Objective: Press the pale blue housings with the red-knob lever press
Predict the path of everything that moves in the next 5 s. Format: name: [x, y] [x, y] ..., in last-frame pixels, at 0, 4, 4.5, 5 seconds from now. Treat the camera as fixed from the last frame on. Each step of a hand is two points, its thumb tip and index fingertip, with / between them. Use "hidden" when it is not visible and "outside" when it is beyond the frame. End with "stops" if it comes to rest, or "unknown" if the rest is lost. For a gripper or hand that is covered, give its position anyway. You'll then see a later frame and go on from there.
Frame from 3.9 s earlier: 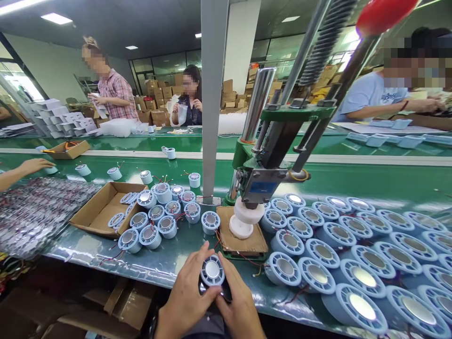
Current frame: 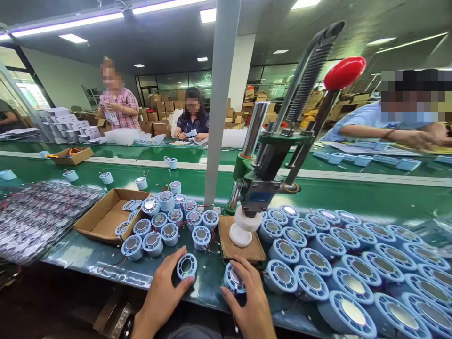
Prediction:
pale blue housing: [235, 278] [191, 247] stops
pale blue slotted ring: [186, 266] [190, 244] stops
left hand: [188, 276]/[188, 249] [183, 261]/[182, 235] [123, 224]/[128, 223] [133, 243]/[142, 239]

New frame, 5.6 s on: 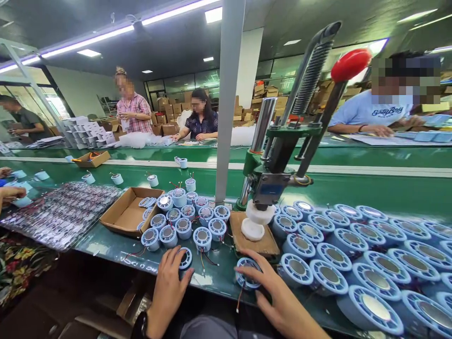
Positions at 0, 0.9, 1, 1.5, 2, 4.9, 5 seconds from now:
pale blue housing: [247, 274] [235, 276] [234, 272] [232, 276] [235, 272] [221, 216] [221, 216]
pale blue slotted ring: [183, 258] [236, 272] [234, 269] [233, 273] [235, 269] [221, 213] [221, 213]
left hand: [185, 265]/[186, 251] [233, 285]/[236, 243] [233, 281]/[234, 239] [233, 283]/[223, 242] [239, 279]/[235, 252] [207, 252]/[218, 238] [205, 248]/[213, 236]
right hand: [258, 288]/[234, 267] [242, 285]/[241, 252] [244, 284]/[243, 252] [239, 281]/[236, 255] [284, 241]/[274, 207] [228, 268]/[219, 245] [223, 270]/[213, 239]

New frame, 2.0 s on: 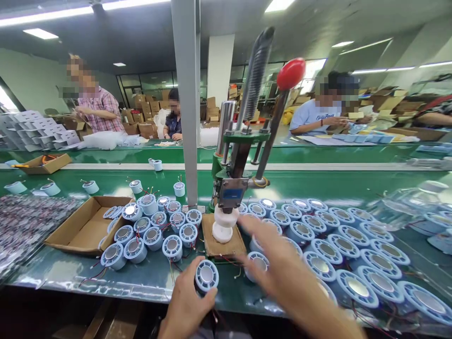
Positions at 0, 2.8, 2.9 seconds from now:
pale blue housing: [206, 278] [194, 220] [194, 220]
pale blue slotted ring: [206, 275] [194, 217] [194, 217]
left hand: [208, 287]/[205, 258] [176, 264]/[188, 246] [173, 260]/[183, 245]
right hand: [243, 246]/[233, 213] [199, 275]/[190, 253] [193, 279]/[183, 247]

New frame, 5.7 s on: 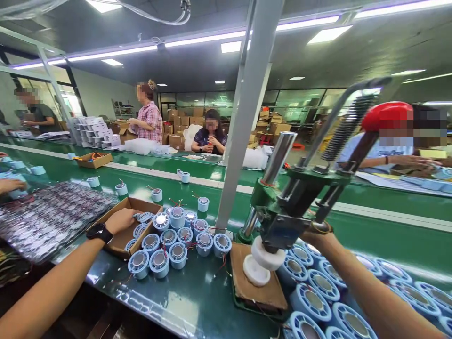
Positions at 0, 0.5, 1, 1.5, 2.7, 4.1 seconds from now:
pale blue housing: hidden hidden [306, 331] [243, 331] [227, 316] [257, 272]
pale blue slotted ring: hidden [118, 223] [202, 306] [202, 301] [227, 312] [257, 268]

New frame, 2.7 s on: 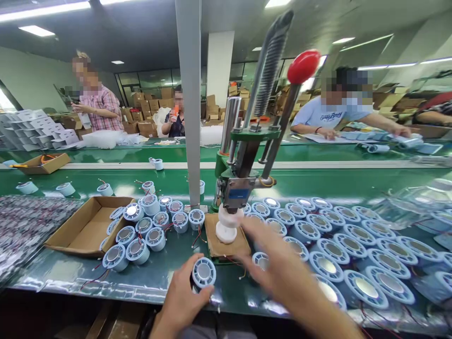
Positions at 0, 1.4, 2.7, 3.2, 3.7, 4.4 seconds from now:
pale blue housing: [203, 275] [224, 234] hidden hidden [181, 240] [181, 240]
pale blue slotted ring: [203, 272] [225, 230] hidden hidden [180, 236] [180, 236]
red-knob press lever: [304, 67] [298, 69] hidden hidden [295, 73] [295, 73]
left hand: [205, 283]/[203, 254] [229, 249]/[215, 213] [104, 216]/[101, 216] unknown
right hand: [242, 248]/[231, 217] [351, 20]/[276, 67] unknown

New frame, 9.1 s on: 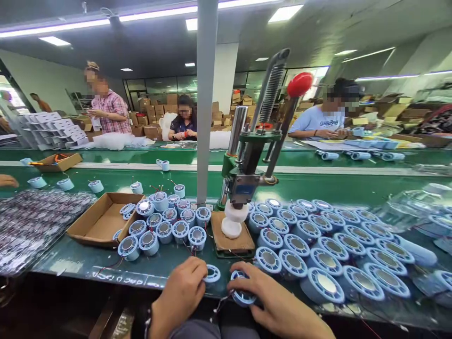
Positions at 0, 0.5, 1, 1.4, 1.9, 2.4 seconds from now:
pale blue housing: [242, 287] [245, 280] [246, 281] [223, 274] stops
pale blue slotted ring: [210, 274] [213, 271] [213, 270] [223, 271] stops
left hand: [193, 279]/[207, 280] [213, 290]/[215, 260] [212, 281]/[211, 250] [215, 285]/[227, 250] [213, 282]/[226, 245] [221, 287]/[219, 256]
right hand: [263, 313]/[225, 292] [242, 288]/[242, 265] [244, 288]/[243, 269] [227, 287]/[222, 254] [224, 284]/[225, 251] [241, 291]/[231, 250]

